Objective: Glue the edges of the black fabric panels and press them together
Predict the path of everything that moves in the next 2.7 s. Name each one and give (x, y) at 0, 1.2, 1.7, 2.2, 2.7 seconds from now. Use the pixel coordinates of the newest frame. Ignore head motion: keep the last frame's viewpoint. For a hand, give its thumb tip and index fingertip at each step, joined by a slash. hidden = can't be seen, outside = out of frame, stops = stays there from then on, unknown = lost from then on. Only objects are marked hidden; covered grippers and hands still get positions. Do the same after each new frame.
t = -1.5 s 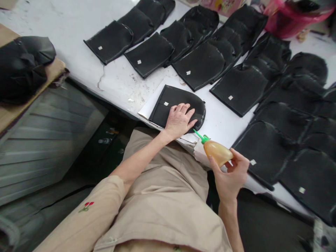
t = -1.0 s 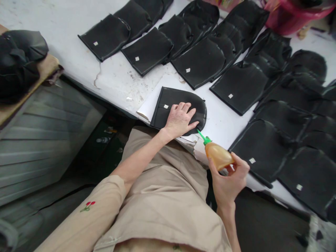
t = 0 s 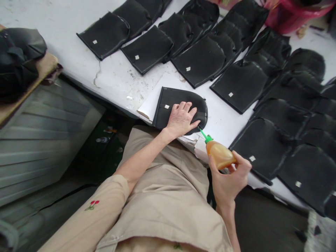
glue squeeze bottle with green nozzle: (219, 154) (207, 153) (200, 150) (190, 145) (180, 141)
left hand: (199, 121)/(196, 109) (196, 118)/(194, 110) (159, 110)/(160, 104) stops
right hand: (210, 157)/(232, 151) (201, 157)/(218, 151) (194, 155)/(211, 148) (185, 150)/(201, 141) (176, 147)/(190, 136)

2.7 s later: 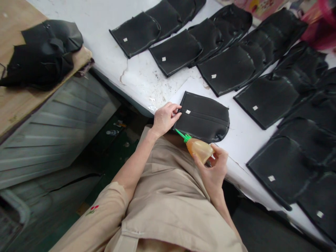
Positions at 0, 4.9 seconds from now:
black fabric panel with white sticker: (203, 118) (94, 7)
black fabric panel with white sticker: (54, 39) (136, 59)
left hand: (179, 114)/(181, 109) (106, 61)/(104, 62)

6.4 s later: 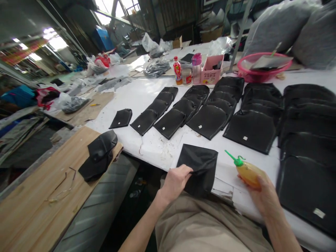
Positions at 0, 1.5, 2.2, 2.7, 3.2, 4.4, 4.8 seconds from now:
glue squeeze bottle with green nozzle: (250, 174) (249, 175) (249, 174) (250, 174) (251, 174) (231, 153) (226, 149)
left hand: (189, 173)/(194, 173) (196, 159)/(199, 153) (195, 148)/(195, 149) (195, 147)/(196, 149) (201, 145)/(198, 145) (206, 160)/(202, 144) (207, 160)/(202, 144)
right hand: (256, 173)/(251, 168) (257, 173)/(251, 168) (256, 173)/(251, 169) (258, 174)/(252, 168) (259, 173)/(252, 169) (227, 155)/(239, 149) (222, 150)/(232, 143)

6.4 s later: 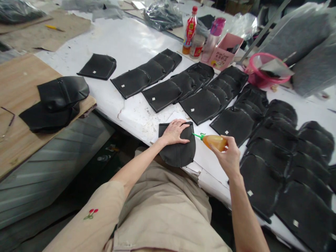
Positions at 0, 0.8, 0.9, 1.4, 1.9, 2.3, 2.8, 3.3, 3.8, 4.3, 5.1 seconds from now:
glue squeeze bottle with green nozzle: (214, 143) (218, 156) (218, 158) (217, 162) (217, 169) (218, 174) (218, 176) (218, 173) (227, 171) (224, 172) (221, 173)
left hand: (188, 141)/(189, 126) (188, 141)/(189, 126) (188, 141)/(189, 126) (191, 163)/(194, 155) (188, 163)/(190, 158) (187, 163)/(189, 158) (187, 163)/(189, 158) (188, 162)/(189, 157) (195, 154)/(194, 149) stops
right hand: (210, 143)/(219, 138) (213, 158)/(223, 151) (213, 160)/(223, 153) (213, 163)/(223, 157) (213, 170)/(222, 164) (215, 176)/(224, 170) (215, 180)/(224, 172) (216, 178)/(223, 170) (224, 173)/(235, 168) (221, 174)/(232, 169) (217, 176)/(229, 171)

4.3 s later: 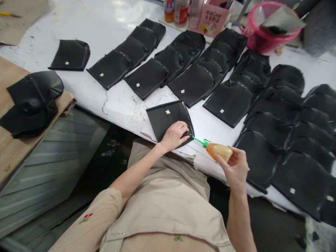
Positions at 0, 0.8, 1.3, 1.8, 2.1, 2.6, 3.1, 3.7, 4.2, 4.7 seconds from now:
glue squeeze bottle with green nozzle: (218, 152) (216, 154) (216, 156) (214, 155) (211, 156) (208, 158) (208, 159) (207, 160) (203, 161) (195, 163)
left hand: (188, 137)/(189, 133) (188, 136)/(188, 133) (188, 136)/(189, 133) (190, 134)/(190, 131) (190, 134)/(190, 131) (179, 139)/(182, 133) (179, 138)/(182, 132) unknown
right hand: (215, 155)/(227, 148) (211, 157)/(224, 150) (212, 159)/(225, 152) (211, 157)/(224, 151) (208, 159)/(220, 152) (205, 162)/(217, 154) (205, 162)/(218, 155) (203, 164)/(215, 156) (199, 166)/(211, 157) (192, 167)/(201, 158)

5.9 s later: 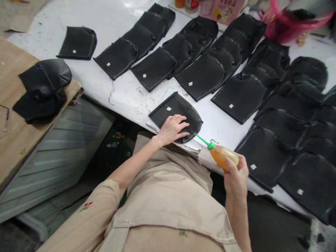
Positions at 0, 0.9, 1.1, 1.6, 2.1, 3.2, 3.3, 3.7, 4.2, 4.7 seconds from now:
glue squeeze bottle with green nozzle: (223, 157) (229, 158) (226, 158) (224, 156) (224, 158) (216, 160) (216, 160) (213, 157) (215, 161) (217, 161)
left hand: (187, 133)/(188, 125) (193, 130)/(194, 121) (195, 130)/(195, 120) (194, 138)/(194, 123) (195, 139)/(194, 123) (195, 139)/(194, 123) (195, 139)/(195, 123) (195, 139)/(195, 123) (194, 140)/(194, 123) (191, 140)/(194, 126)
right hand: (225, 157)/(230, 155) (227, 159)/(239, 156) (224, 159)/(238, 157) (222, 157)/(237, 155) (218, 161)/(236, 157) (210, 164)/(227, 158) (210, 164)/(227, 158) (206, 161)/(223, 154) (208, 164)/(226, 157) (211, 164)/(228, 157)

